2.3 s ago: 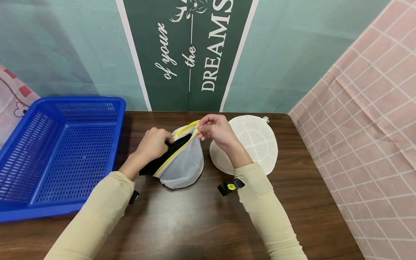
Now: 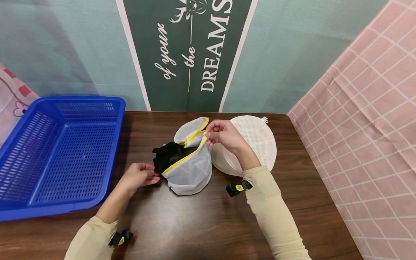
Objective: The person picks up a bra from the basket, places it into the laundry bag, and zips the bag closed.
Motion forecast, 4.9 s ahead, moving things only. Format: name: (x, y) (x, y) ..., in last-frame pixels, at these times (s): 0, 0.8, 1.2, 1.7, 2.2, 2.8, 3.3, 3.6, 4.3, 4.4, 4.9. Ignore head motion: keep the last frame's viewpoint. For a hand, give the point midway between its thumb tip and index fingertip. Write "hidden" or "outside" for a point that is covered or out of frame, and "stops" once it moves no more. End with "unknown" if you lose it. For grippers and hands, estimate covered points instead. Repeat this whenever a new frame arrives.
black bra: (170, 155) (174, 158) (177, 159) (175, 158) (171, 153) (177, 148) (184, 152) stops
left hand: (157, 172) (165, 173) (168, 172) (162, 153) (167, 151) (176, 159) (186, 162) (184, 151) (196, 160) (196, 163) (192, 164)

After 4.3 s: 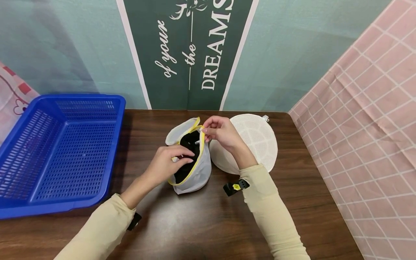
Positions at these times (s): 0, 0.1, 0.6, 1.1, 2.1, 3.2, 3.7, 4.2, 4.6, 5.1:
white mesh laundry bag with yellow zipper: (191, 160) (191, 160) (192, 162) (190, 161) (179, 155) (173, 155) stops
black bra: (187, 155) (187, 153) (186, 154) (184, 157) (178, 147) (171, 141) stops
left hand: (197, 160) (196, 163) (192, 163) (169, 161) (152, 139) (153, 136) (156, 135) (154, 132) stops
right hand: (206, 130) (206, 130) (208, 129) (209, 129) (211, 127) (191, 121) (187, 133) (185, 143) (188, 134) (195, 126)

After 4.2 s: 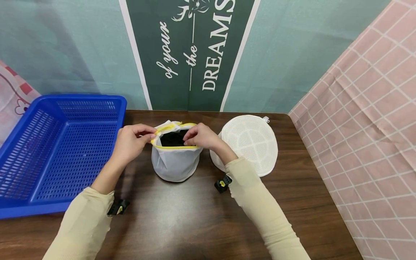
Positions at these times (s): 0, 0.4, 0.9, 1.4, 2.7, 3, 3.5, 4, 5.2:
left hand: (157, 133) (156, 131) (155, 131) (155, 133) (159, 132) (158, 132) (156, 135) (154, 135) (148, 137)
right hand: (187, 143) (190, 134) (197, 127) (194, 134) (186, 142) (187, 139) (198, 122) (195, 131) (198, 134)

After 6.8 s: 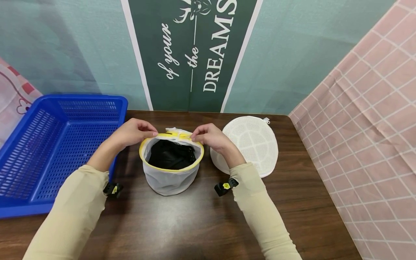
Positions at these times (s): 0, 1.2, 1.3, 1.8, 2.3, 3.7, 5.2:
left hand: (158, 134) (150, 134) (149, 134) (151, 138) stops
right hand: (195, 140) (197, 139) (197, 139) (197, 135) (193, 135) (197, 132) (203, 118)

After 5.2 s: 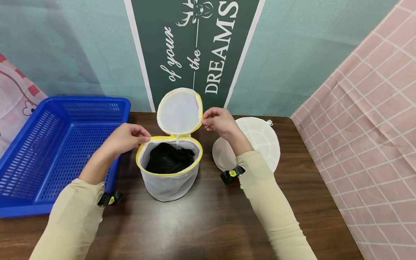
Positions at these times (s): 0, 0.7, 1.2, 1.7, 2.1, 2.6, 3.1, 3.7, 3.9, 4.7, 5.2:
left hand: (151, 139) (152, 135) (152, 134) (151, 135) (151, 136) (152, 136) (151, 137) (155, 132) (157, 136) (161, 136) (172, 134)
right hand: (205, 119) (205, 114) (205, 118) (204, 124) (204, 129) (202, 134) (198, 134) (191, 133) (190, 134) (193, 138) (194, 141)

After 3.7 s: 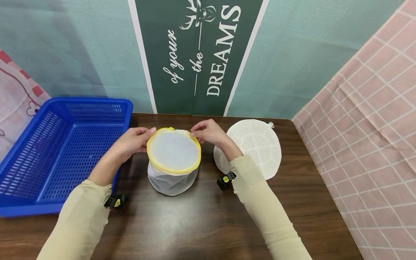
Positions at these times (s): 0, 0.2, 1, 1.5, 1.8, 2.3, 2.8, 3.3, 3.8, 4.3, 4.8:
white mesh laundry bag with yellow zipper: (174, 160) (174, 161) (176, 164) (176, 166) (176, 167) (179, 169) (180, 172) (180, 171) (180, 171) (184, 167) (182, 167)
left hand: (157, 133) (159, 138) (164, 137) (174, 135) (178, 135) (180, 141) (179, 145) (178, 139) (177, 137) (170, 136) (169, 136)
right hand: (193, 134) (191, 135) (194, 140) (196, 142) (196, 143) (196, 143) (195, 145) (191, 144) (194, 144) (200, 141) (197, 143)

